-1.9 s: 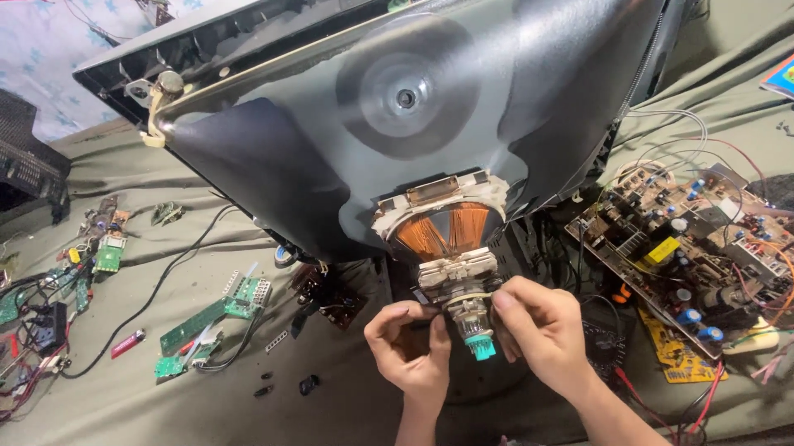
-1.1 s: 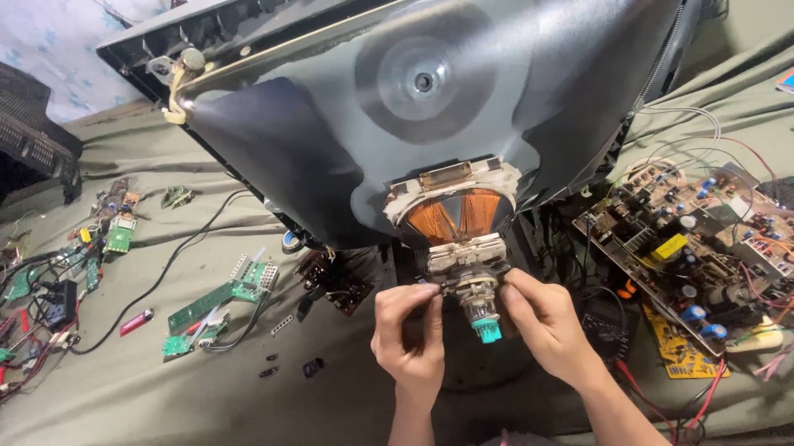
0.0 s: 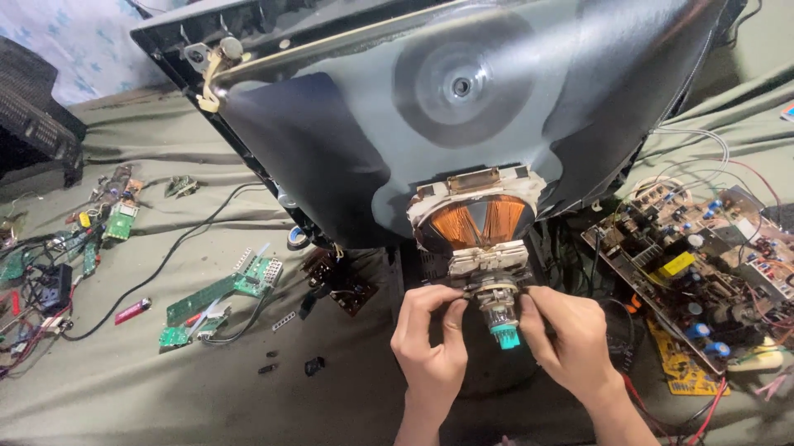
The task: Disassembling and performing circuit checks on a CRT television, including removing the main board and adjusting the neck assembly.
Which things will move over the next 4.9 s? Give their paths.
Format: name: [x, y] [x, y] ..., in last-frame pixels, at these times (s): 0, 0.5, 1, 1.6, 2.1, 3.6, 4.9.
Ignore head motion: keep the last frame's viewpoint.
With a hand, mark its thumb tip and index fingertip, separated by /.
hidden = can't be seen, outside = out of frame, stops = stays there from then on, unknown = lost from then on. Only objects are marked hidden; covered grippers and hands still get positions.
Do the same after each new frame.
left hand: [462, 303]/[457, 296] [464, 301]/[460, 296] [461, 298]/[456, 293] [466, 299]/[461, 292] [457, 301]/[449, 296] [484, 294]/[471, 288] [456, 289]/[445, 284]
right hand: [525, 304]/[521, 304] [521, 299]/[517, 296] [520, 301]/[521, 301] [520, 295]/[515, 288] [616, 397]/[624, 402] [521, 293]/[513, 266] [534, 277]/[534, 261]

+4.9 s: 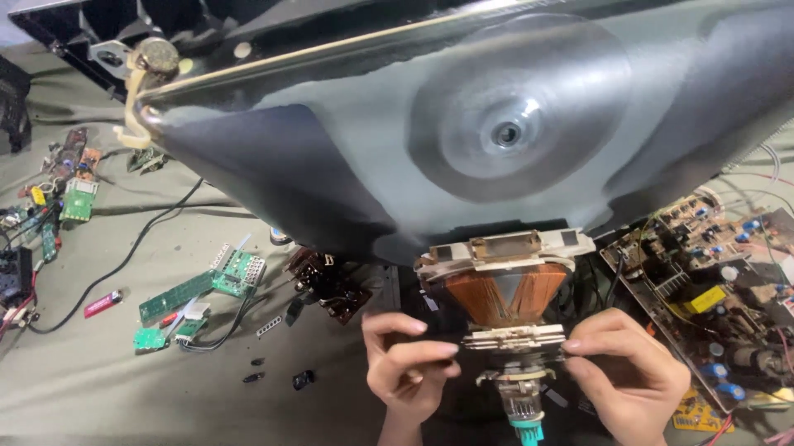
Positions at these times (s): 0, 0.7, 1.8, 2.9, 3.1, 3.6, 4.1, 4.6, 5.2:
black convergence magnet ring assembly: [515, 361] [512, 363] [516, 357] [516, 403] [513, 410] [510, 428] outside outside [487, 426]
left hand: [465, 365]/[452, 349] [476, 369]/[468, 334] [469, 356]/[457, 340] [491, 429]/[479, 410] [488, 435]/[479, 414] [487, 437]/[481, 425] outside outside [440, 427]/[431, 420]
right hand: [565, 363]/[573, 344] [558, 350]/[549, 326] [567, 351]/[560, 321] [560, 419]/[578, 417] [560, 424]/[577, 428] [552, 442]/outside outside outside outside

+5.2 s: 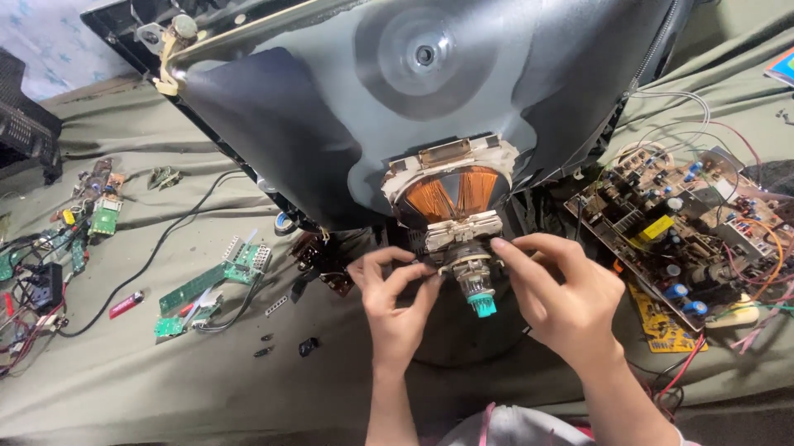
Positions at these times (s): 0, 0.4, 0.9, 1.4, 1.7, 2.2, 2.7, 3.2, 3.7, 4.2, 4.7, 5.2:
black convergence magnet ring assembly: [468, 254] [471, 254] [462, 255] [466, 252] [465, 251] [466, 256] [468, 254] [475, 250] [476, 242] [473, 249] [483, 247] [475, 251]
left hand: [442, 281]/[432, 274] [456, 283]/[447, 276] [462, 300]/[458, 285] [465, 298]/[462, 288] [458, 298]/[459, 289] [454, 306]/[461, 293] [425, 304]/[440, 290] [424, 304]/[440, 299] [436, 295]/[447, 284] [437, 290]/[433, 278] [452, 282]/[454, 267] [461, 286]/[453, 274]
right hand: [519, 261]/[502, 241] [509, 273]/[515, 252] [528, 272]/[521, 243] [513, 272]/[507, 240] [503, 279]/[505, 252] [466, 295]/[472, 281] [453, 277]/[472, 268] [464, 280]/[461, 273] [467, 276]/[467, 271] [466, 288]/[466, 289] [478, 286]/[472, 280] [473, 300]/[474, 285]

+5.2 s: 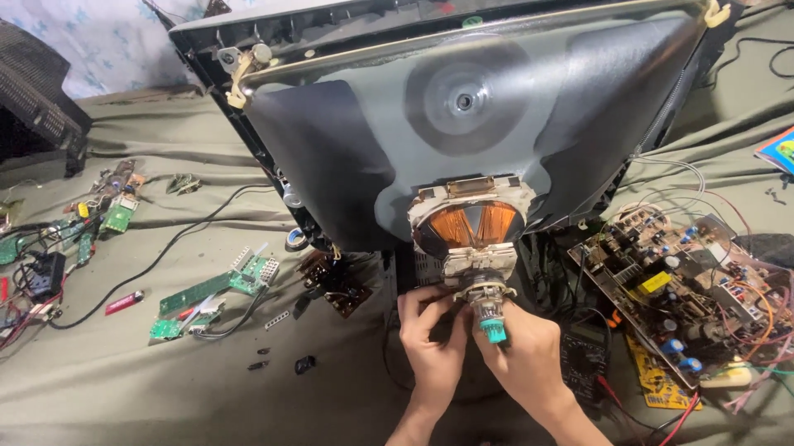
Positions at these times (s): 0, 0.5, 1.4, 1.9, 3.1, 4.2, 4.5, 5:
black convergence magnet ring assembly: [481, 281] [475, 280] [462, 268] [449, 269] [464, 268] [470, 264] [470, 275] [473, 273]
left hand: [467, 313]/[461, 300] [464, 312]/[454, 298] [469, 327]/[470, 301] [484, 339]/[487, 306] [415, 329]/[427, 312] [445, 284]/[436, 256] [460, 287]/[456, 261] [461, 276]/[460, 263]
right hand: [478, 325]/[480, 311] [485, 325]/[481, 307] [478, 306]/[482, 271] [488, 294]/[482, 272] [505, 278]/[499, 263] [472, 309]/[468, 255] [540, 283]/[516, 261] [510, 299]/[497, 275]

